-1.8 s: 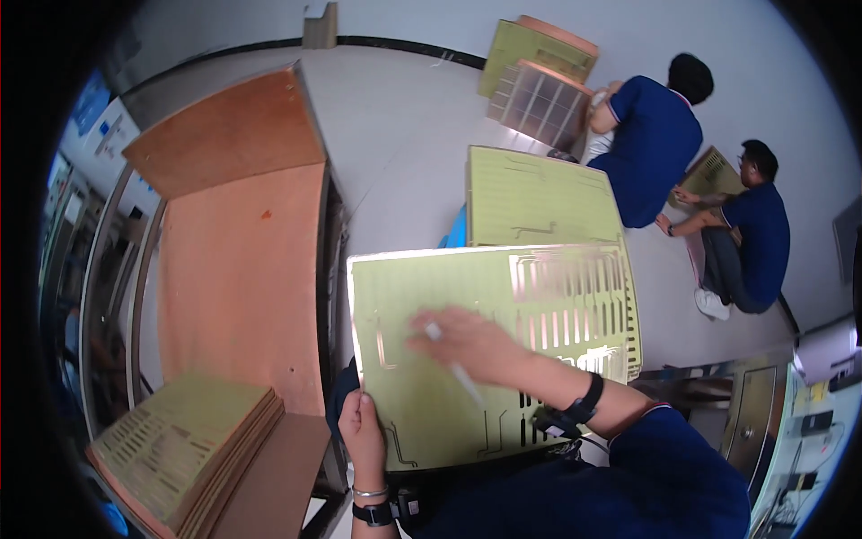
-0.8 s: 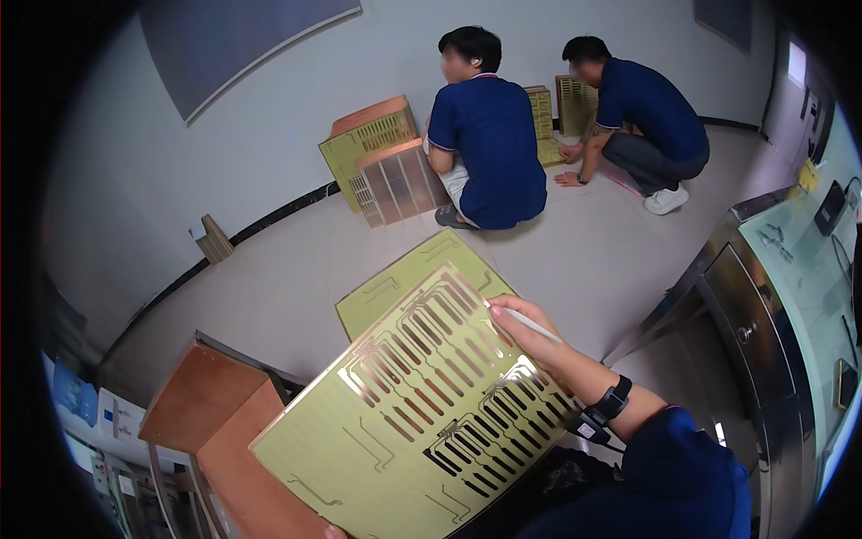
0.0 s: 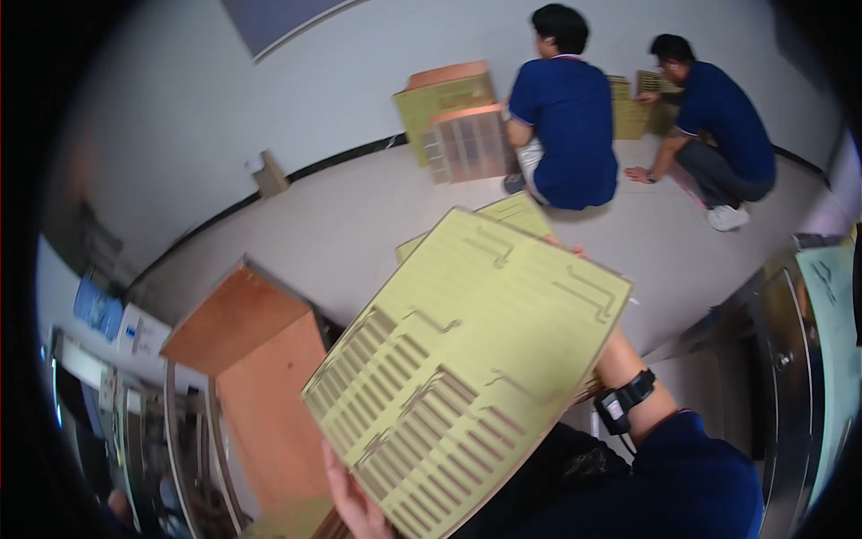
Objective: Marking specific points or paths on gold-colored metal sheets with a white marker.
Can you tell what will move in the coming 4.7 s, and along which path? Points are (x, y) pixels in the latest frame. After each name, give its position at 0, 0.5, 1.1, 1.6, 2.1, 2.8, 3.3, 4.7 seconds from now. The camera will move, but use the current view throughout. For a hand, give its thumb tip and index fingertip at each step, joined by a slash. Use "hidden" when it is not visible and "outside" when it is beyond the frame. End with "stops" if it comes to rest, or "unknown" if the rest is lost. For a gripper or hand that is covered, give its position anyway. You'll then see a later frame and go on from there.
yellow-green sheet with copper traces: (458, 361) (436, 356) (355, 374) (260, 416) outside stops
yellow-green sheet with copper traces: (512, 216) (512, 216) (512, 216) (512, 216) (512, 216) (487, 324) (487, 329) (430, 395)
white marker pen: (602, 304) (564, 310) (522, 317) (321, 389) (373, 478) (553, 350) (618, 300) (557, 328)
right hand: (575, 255)/(545, 246) (565, 248)/(527, 247) (473, 323)/(459, 322) (296, 407)/(301, 410) (348, 491)/(332, 488) (546, 334)/(532, 317) (600, 290)/(598, 273) (522, 309)/(510, 293)

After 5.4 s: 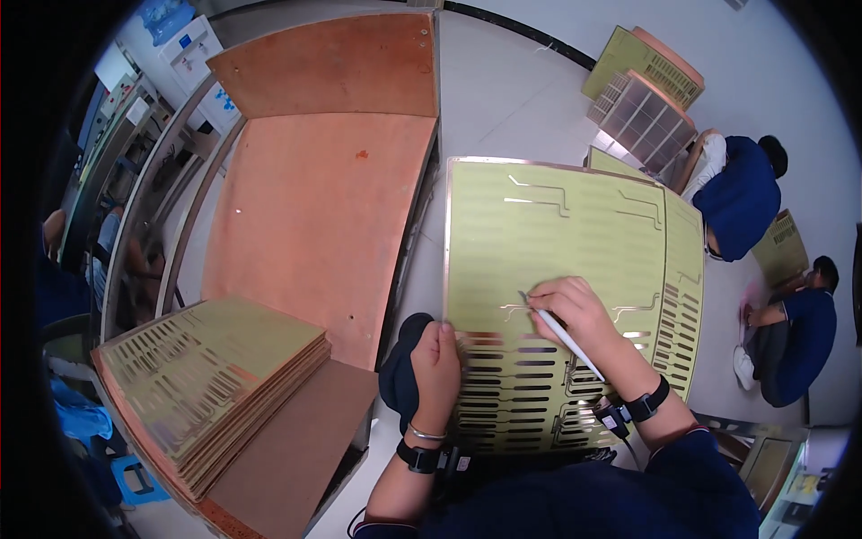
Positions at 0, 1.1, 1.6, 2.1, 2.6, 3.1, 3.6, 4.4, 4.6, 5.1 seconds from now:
white marker pen: (566, 338) (565, 313) (576, 330) (576, 329) (574, 330) (575, 330) (566, 291) (543, 278) stops
right hand: (537, 314)/(538, 306) (535, 286)/(536, 280) (541, 307)/(545, 300) (541, 304)/(545, 299) (539, 303)/(543, 299) (539, 302)/(545, 301) (526, 278)/(529, 269) (503, 257)/(508, 252) (503, 258)/(508, 252) (499, 256)/(502, 249)

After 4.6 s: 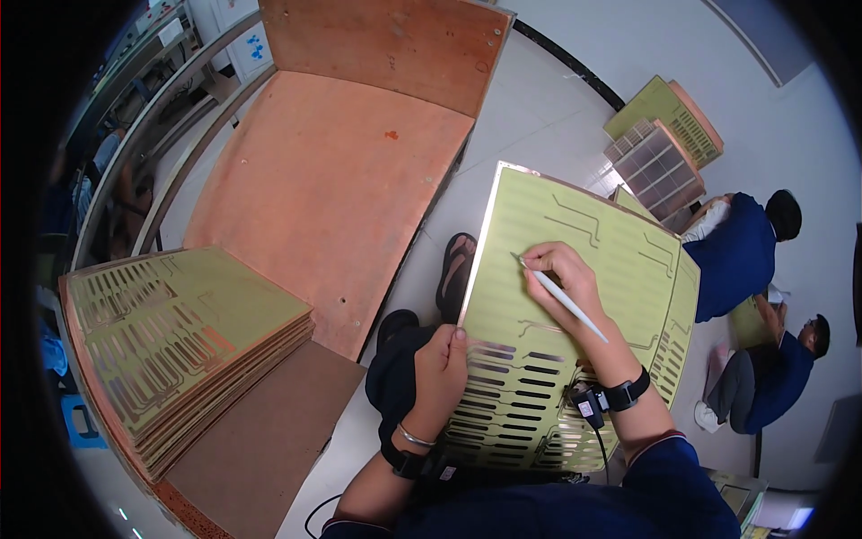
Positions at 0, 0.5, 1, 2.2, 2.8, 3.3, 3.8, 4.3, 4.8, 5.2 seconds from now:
yellow-green sheet with copper traces: (566, 321) (566, 321) (561, 322) (564, 327) (557, 331) (562, 332) (560, 328) (557, 332) (553, 326) (555, 282)
white marker pen: (563, 300) (560, 297) (561, 297) (597, 307) (599, 320) (565, 260) (565, 253) (526, 278) (675, 367) (684, 398)
left hand: (460, 331)/(464, 343) (460, 329)/(464, 349) (457, 328)/(459, 349) (456, 330)/(456, 351) (450, 331)/(452, 348) (452, 329)/(452, 352) (453, 332)/(458, 347) (452, 333)/(457, 351) (442, 328)/(445, 348) (421, 316)/(433, 330)
right hand: (527, 274)/(535, 269) (523, 271)/(530, 265) (525, 273)/(531, 266) (569, 275)/(578, 272) (573, 287)/(582, 284) (537, 231)/(544, 226) (536, 224)/(543, 221) (515, 259)/(502, 229) (679, 340)/(681, 330) (690, 369)/(687, 351)

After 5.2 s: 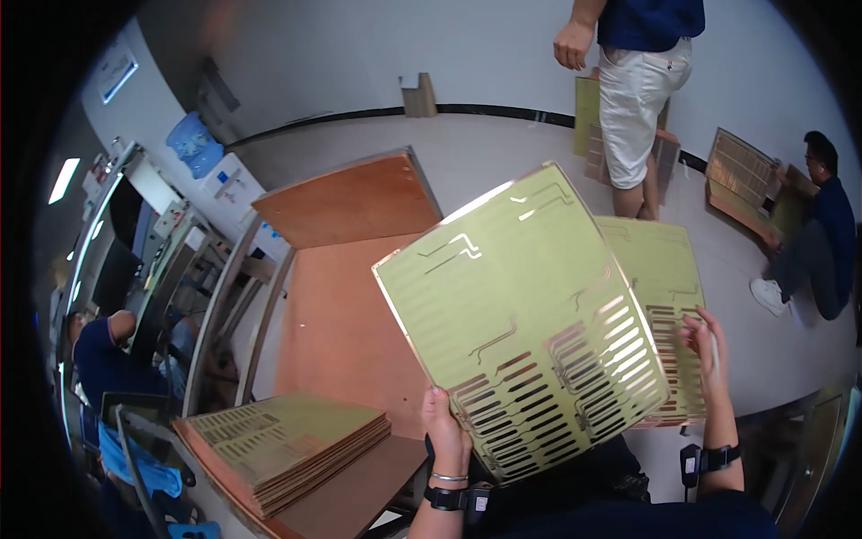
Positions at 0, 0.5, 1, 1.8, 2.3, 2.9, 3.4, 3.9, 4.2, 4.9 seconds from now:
yellow-green sheet with copper traces: (525, 323) (531, 302) (592, 355) (596, 379) (601, 379) (592, 383) (595, 388) stops
white marker pen: (714, 353) (682, 385) (742, 346) (699, 373) (697, 375) (706, 364) (634, 377) (608, 392) (608, 392) (629, 376)
left hand: (434, 387)/(446, 394) (457, 396)/(468, 387) (412, 399)/(434, 387) (453, 399)/(463, 405) (468, 404)/(468, 407) (473, 407)/(476, 422) (480, 415)/(483, 424) stops
right hand: (702, 324)/(696, 308) (666, 344)/(654, 326) (723, 322)/(712, 319) (701, 353)/(702, 348) (702, 355)/(702, 355) (704, 348)/(708, 321) (603, 366)/(600, 357) (584, 382)/(581, 373) (584, 379)/(581, 371) (606, 362)/(609, 353)

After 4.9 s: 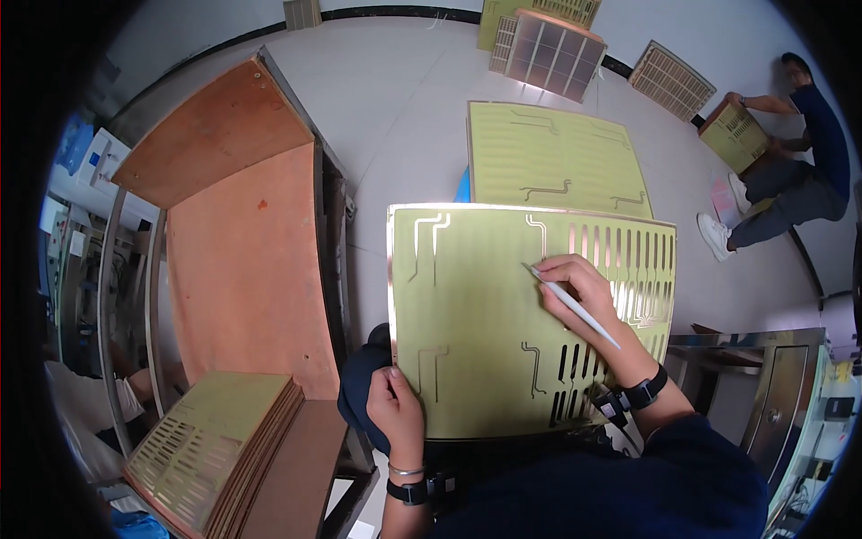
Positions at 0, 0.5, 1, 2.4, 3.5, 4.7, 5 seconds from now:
white marker pen: (575, 307) (573, 301) (566, 280) (554, 324) (553, 306) (667, 265) (640, 267)
right hand: (542, 289)/(547, 279) (540, 282)/(545, 275) (531, 262)/(533, 253) (516, 304)/(517, 300) (500, 287)/(489, 278) (676, 231)/(677, 208) (613, 224)/(608, 200)

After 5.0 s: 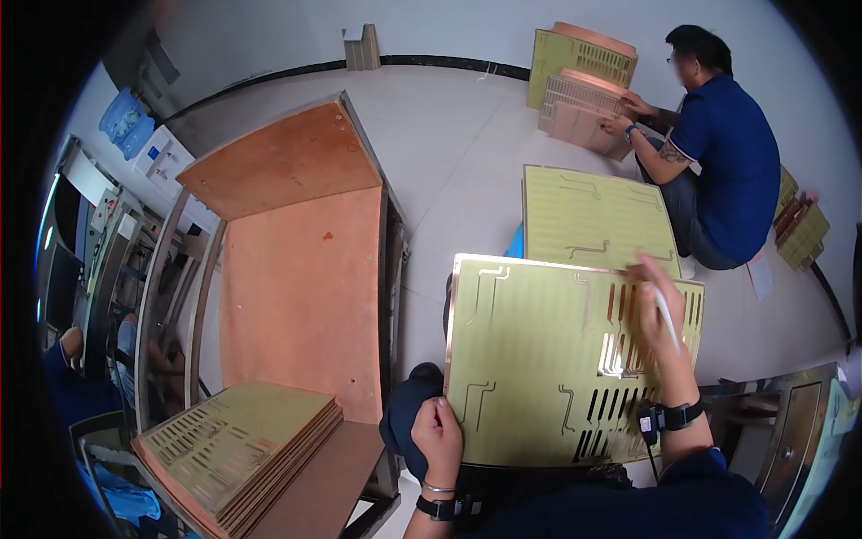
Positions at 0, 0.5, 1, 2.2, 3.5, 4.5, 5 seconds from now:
yellow-green sheet with copper traces: (572, 364) (568, 371) (563, 362) (559, 367) (590, 348) (547, 195) (483, 244)
white marker pen: (665, 317) (522, 387) (698, 336) (613, 354) (684, 356) (688, 339) (709, 321)
left hand: (440, 401)/(446, 406) (438, 400)/(442, 404) (433, 398)/(436, 406) (432, 399)/(435, 411) (424, 399)/(428, 410) (488, 397)/(468, 341) (385, 395)/(384, 360)
right hand: (643, 279)/(640, 258) (516, 381)/(492, 369) (697, 318)/(705, 299) (590, 342)/(588, 332) (683, 325)/(689, 311) (691, 302)/(680, 280) (690, 290)/(660, 278)

